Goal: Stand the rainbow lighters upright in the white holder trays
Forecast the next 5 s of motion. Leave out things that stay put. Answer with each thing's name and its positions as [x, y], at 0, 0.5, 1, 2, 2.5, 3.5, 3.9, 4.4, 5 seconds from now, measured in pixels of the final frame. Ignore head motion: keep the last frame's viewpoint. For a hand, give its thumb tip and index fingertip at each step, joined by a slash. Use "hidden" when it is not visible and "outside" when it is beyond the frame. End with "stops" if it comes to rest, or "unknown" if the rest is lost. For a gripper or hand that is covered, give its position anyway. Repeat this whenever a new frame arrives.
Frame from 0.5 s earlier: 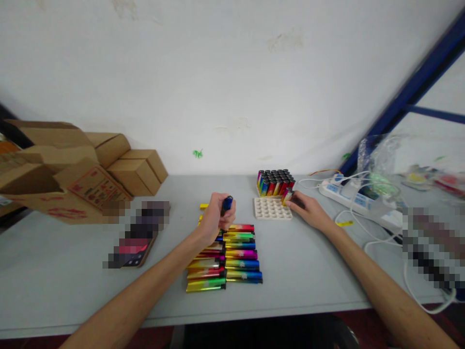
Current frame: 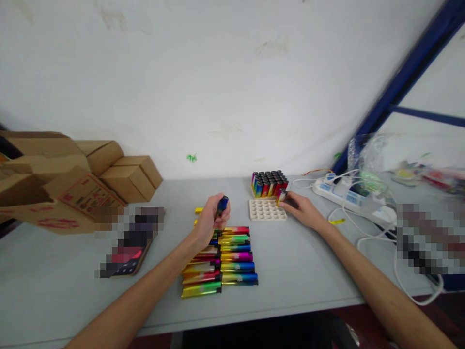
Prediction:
blue and gold lighter: [222, 206] [254, 195] [284, 194] [283, 198] stops
red and gold lighter: [236, 231] [236, 231] [236, 231] [236, 231] [236, 231] [236, 231] [236, 231] [242, 219] [230, 206]
left hand: [227, 194]/[224, 215] [259, 189]/[261, 194] [286, 196]/[283, 190] [288, 206]/[289, 200] [286, 205]/[290, 194] [186, 223]/[177, 206] [232, 222]/[233, 218] [248, 223]/[250, 222] [235, 196]/[230, 215]
right hand: [279, 204]/[283, 204] [279, 223]/[278, 194] [279, 222]/[277, 196] stops

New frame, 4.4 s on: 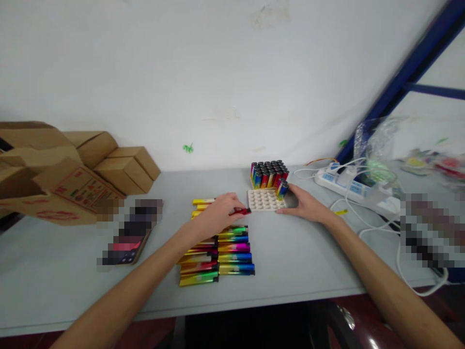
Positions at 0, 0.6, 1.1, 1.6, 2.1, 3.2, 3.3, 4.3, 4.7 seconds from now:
red and gold lighter: [240, 210] [225, 197] [223, 199] [245, 196] [279, 190] [282, 191] [283, 191] [281, 195] [281, 195]
green and gold lighter: [233, 230] [233, 230] [233, 230] [233, 230] [233, 230] hidden hidden [232, 241] [235, 215]
left hand: [246, 215]/[248, 213] [230, 187]/[225, 207] [227, 189]/[223, 206] [252, 188]/[257, 191] [290, 197]/[283, 190] [287, 198]/[279, 197] [289, 200]/[279, 199] [234, 243]/[241, 235] [245, 221]/[243, 214]

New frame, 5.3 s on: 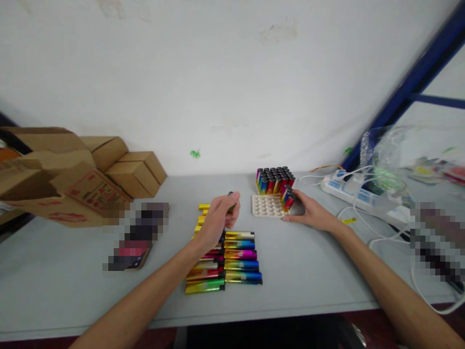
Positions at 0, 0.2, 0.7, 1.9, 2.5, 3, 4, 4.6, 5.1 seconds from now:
green and gold lighter: [230, 206] [223, 202] [225, 204] [271, 195] [288, 203] [286, 204] [285, 209] stops
silver and gold lighter: [240, 236] [240, 236] [240, 236] [240, 236] [240, 236] [240, 236] [246, 201] [231, 207] [229, 206]
left hand: [239, 192]/[231, 214] [236, 195]/[223, 212] [236, 199]/[226, 215] [278, 199]/[274, 196] [295, 209]/[290, 200] [292, 210]/[284, 205] [256, 208]/[253, 205] [235, 195]/[230, 216] [234, 198]/[229, 214]

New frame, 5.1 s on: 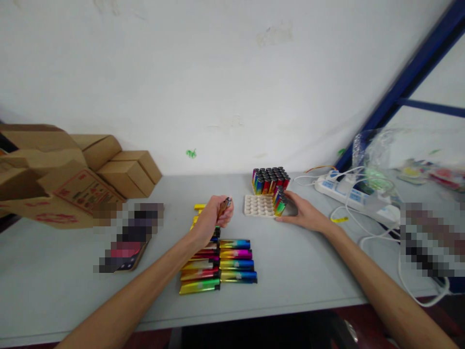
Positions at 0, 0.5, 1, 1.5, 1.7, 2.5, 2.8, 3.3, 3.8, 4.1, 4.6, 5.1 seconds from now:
silver and gold lighter: [225, 206] [229, 205] [268, 194] stops
blue and gold lighter: [235, 244] [235, 244] [235, 244] [235, 244] [235, 244] [235, 244] [235, 244] [236, 237] [241, 198] [229, 207] [225, 206] [236, 202]
left hand: [229, 198]/[224, 214] [234, 189]/[240, 204] [276, 191]/[269, 187] [277, 192]/[268, 192] [277, 194]/[269, 192] [273, 198]/[273, 199] [265, 196]/[263, 188] [244, 243]/[244, 240] [248, 201]/[242, 197] [234, 192]/[235, 214] [232, 197]/[228, 213] [242, 192]/[248, 198]

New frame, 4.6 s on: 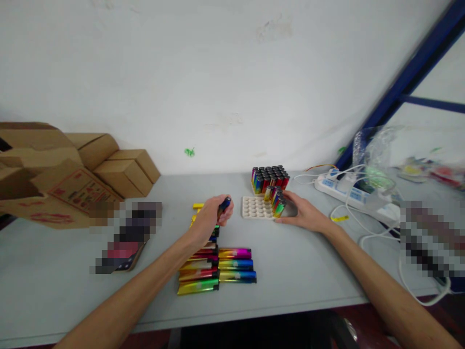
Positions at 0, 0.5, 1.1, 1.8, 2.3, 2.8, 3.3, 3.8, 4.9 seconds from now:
blue and gold lighter: [224, 206] [236, 201] [269, 191] stops
magenta and gold lighter: [235, 253] [235, 253] [235, 253] [235, 253] [235, 253] [235, 253] [236, 254] [249, 217] [236, 208]
left hand: [231, 196]/[227, 213] [241, 191]/[247, 197] [275, 194]/[269, 189] [274, 198]/[270, 191] [207, 206]/[201, 194] [186, 218]/[179, 202] [240, 256]/[239, 251] [257, 222]/[258, 220] [242, 195]/[235, 220]

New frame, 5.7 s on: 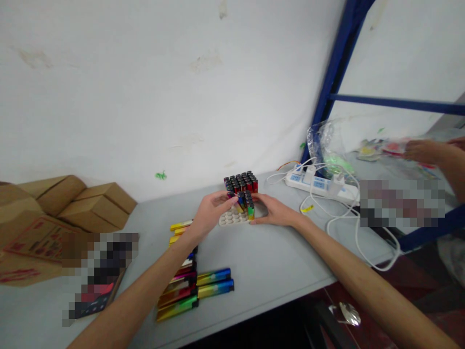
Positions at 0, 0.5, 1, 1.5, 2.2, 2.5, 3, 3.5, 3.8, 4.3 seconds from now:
magenta and gold lighter: [232, 197] [241, 200] [242, 201] stops
dark blue and gold lighter: [214, 276] [214, 276] [214, 276] [214, 276] [223, 243] [225, 241] [213, 232] [201, 214] [199, 221] [202, 222]
light blue and gold lighter: [216, 288] [216, 288] [216, 288] [216, 288] [226, 248] [230, 245] [220, 249] stops
left hand: [240, 199]/[239, 200] [245, 205]/[242, 199] [245, 207]/[245, 201] [228, 270]/[224, 265] [230, 252]/[233, 241] [234, 249]/[234, 241] [229, 245]/[223, 232] [211, 209]/[210, 221] [211, 215]/[198, 231] [211, 217]/[201, 232]

